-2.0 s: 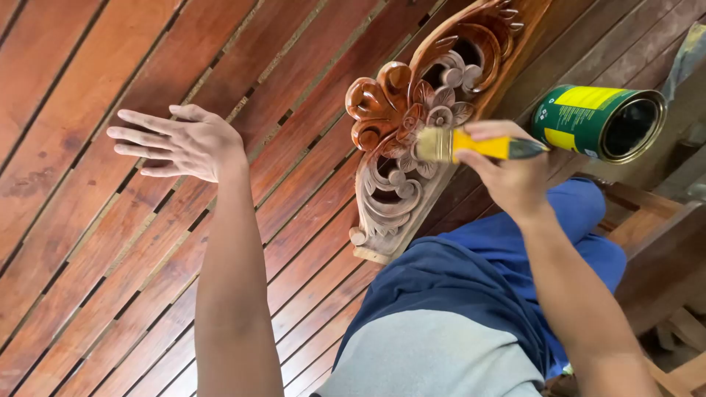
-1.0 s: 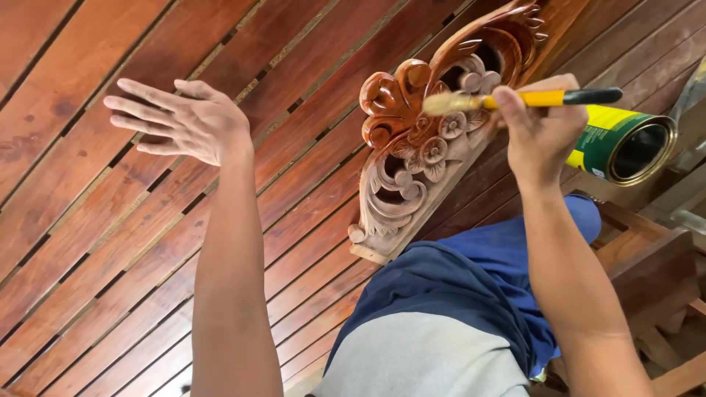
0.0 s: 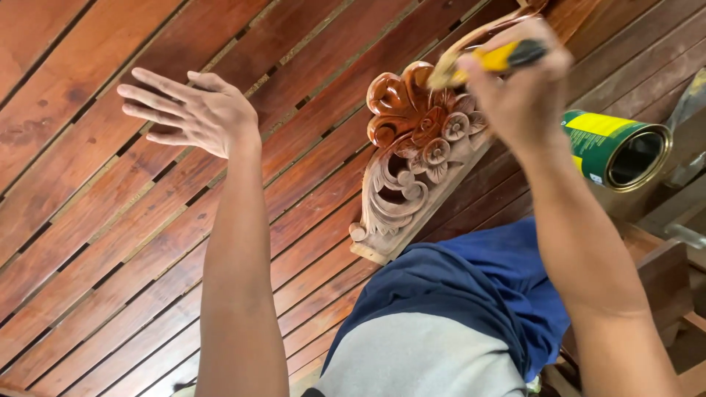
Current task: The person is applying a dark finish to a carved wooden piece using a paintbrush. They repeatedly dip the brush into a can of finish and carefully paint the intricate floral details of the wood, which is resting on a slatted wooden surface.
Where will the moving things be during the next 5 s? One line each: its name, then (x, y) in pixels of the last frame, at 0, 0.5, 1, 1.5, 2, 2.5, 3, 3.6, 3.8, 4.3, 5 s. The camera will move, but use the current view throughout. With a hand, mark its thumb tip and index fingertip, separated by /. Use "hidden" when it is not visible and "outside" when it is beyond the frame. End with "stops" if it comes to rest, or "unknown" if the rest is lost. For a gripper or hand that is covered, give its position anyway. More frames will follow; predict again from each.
yellow-handled paintbrush: (485, 62) (521, 98) (507, 75) (526, 57) (517, 99) outside outside outside outside (472, 188) (474, 194)
right hand: (466, 53)/(491, 51) (502, 85)/(521, 95) (491, 82)/(502, 72) (514, 54)/(527, 43) (507, 97)/(517, 90) outside (703, 158)/outside outside outside (464, 190)/(466, 182) (464, 195)/(467, 188)

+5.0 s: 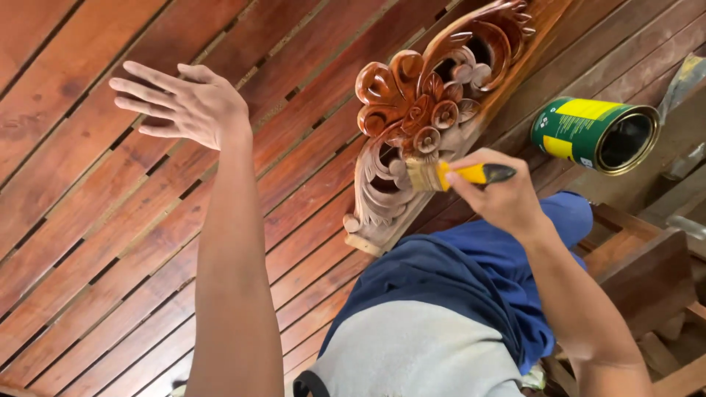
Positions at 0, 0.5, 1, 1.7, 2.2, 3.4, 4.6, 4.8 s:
yellow-handled paintbrush: (458, 174) (544, 189) outside outside outside (406, 172) (433, 130) (437, 137)
right hand: (449, 175)/(451, 168) (529, 186)/(535, 178) outside outside outside (397, 171)/(397, 163) (423, 135)/(425, 127) (429, 143)/(431, 133)

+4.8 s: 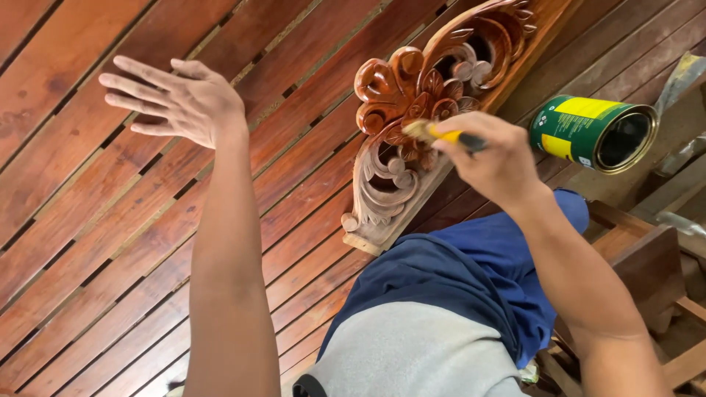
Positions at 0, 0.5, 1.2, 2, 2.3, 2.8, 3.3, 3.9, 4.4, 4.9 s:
yellow-handled paintbrush: (443, 136) (474, 142) (487, 161) outside (699, 140) outside outside (519, 149) (504, 159) (524, 137)
right hand: (435, 142)/(437, 131) (464, 136)/(469, 132) (472, 166)/(481, 156) outside (688, 137)/(695, 128) outside outside (516, 148)/(518, 142) (501, 155)/(501, 155) (523, 130)/(520, 128)

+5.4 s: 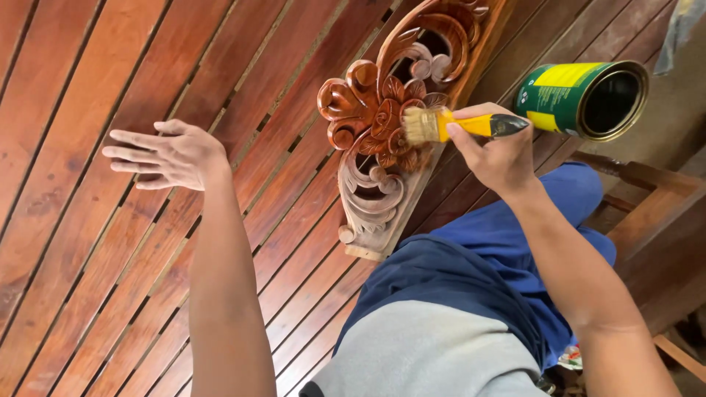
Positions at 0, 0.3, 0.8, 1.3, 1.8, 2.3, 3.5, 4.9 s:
yellow-handled paintbrush: (460, 126) (424, 128) (392, 125) (415, 104) (463, 141) (457, 178) (510, 204) outside
left hand: (155, 127)/(111, 137) (155, 126)/(113, 137) (155, 126)/(111, 136) (155, 126)/(111, 136) (154, 129)/(111, 138) (155, 128)/(112, 137) (154, 145)/(102, 154) unknown
right hand: (452, 122)/(455, 117) (423, 133)/(431, 131) (396, 133)/(409, 128) (410, 105)/(408, 102) (459, 140)/(455, 141) (451, 177)/(456, 172) (515, 204)/(513, 198) outside

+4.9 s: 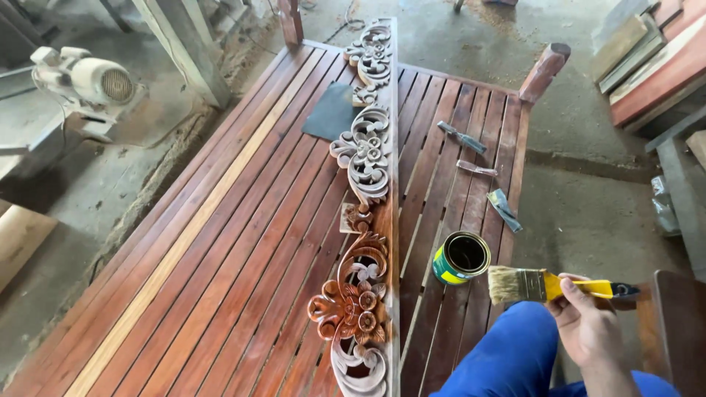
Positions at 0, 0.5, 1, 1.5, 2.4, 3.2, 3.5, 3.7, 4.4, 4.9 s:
yellow-handled paintbrush: (560, 287) (585, 285) (593, 259) (558, 218) (498, 227) (564, 231) (482, 280) (416, 276) (374, 254) (370, 286)
right hand: (567, 284)/(567, 280) (592, 282)/(591, 278) (602, 250)/(601, 248) (549, 215)/(552, 213) (490, 226)/(497, 226) (580, 235)/(571, 227) (481, 283)/(482, 270) (408, 281)/(410, 271) (371, 259)/(368, 254) (368, 287)/(363, 284)

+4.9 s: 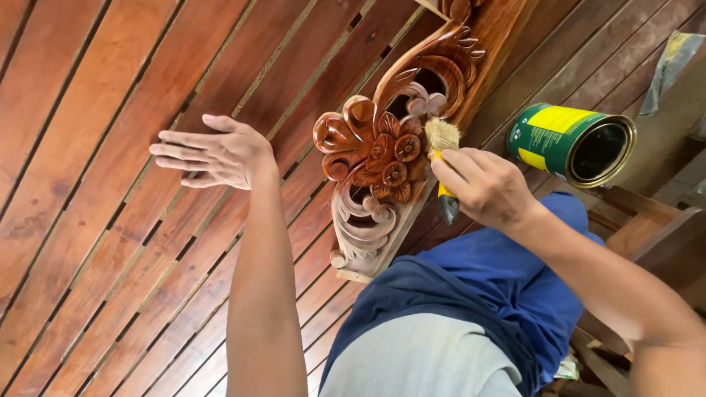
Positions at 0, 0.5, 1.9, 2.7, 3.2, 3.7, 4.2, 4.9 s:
yellow-handled paintbrush: (445, 171) (439, 160) (461, 118) (488, 120) (479, 175) (486, 160) (522, 145) (454, 223)
right hand: (440, 172)/(434, 161) (451, 168)/(434, 156) (451, 112)/(455, 105) (477, 125)/(486, 115) (473, 166)/(480, 156) (482, 154)/(495, 148) (507, 138)/(522, 140) (445, 210)/(462, 204)

